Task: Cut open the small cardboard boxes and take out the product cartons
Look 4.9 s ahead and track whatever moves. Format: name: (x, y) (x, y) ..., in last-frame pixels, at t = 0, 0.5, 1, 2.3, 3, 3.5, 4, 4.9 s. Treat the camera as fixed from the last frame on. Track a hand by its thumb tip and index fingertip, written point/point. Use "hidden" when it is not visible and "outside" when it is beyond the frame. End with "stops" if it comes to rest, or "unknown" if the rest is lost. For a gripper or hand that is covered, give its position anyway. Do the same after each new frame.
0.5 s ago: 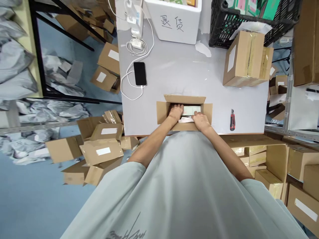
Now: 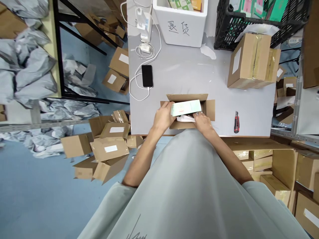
green and pink product carton: (186, 108) (185, 114) (189, 121) (184, 122) (195, 118) (198, 121) (196, 120) (203, 125)
left hand: (173, 115)/(176, 105) (175, 127)/(173, 111) (172, 132)/(171, 102) unknown
right hand: (196, 121)/(194, 117) (199, 124)/(206, 100) (206, 126)/(199, 129) (192, 137)/(185, 138) (196, 137)/(197, 124) (201, 140)/(198, 126) (201, 139)/(197, 128) (209, 143)/(201, 136)

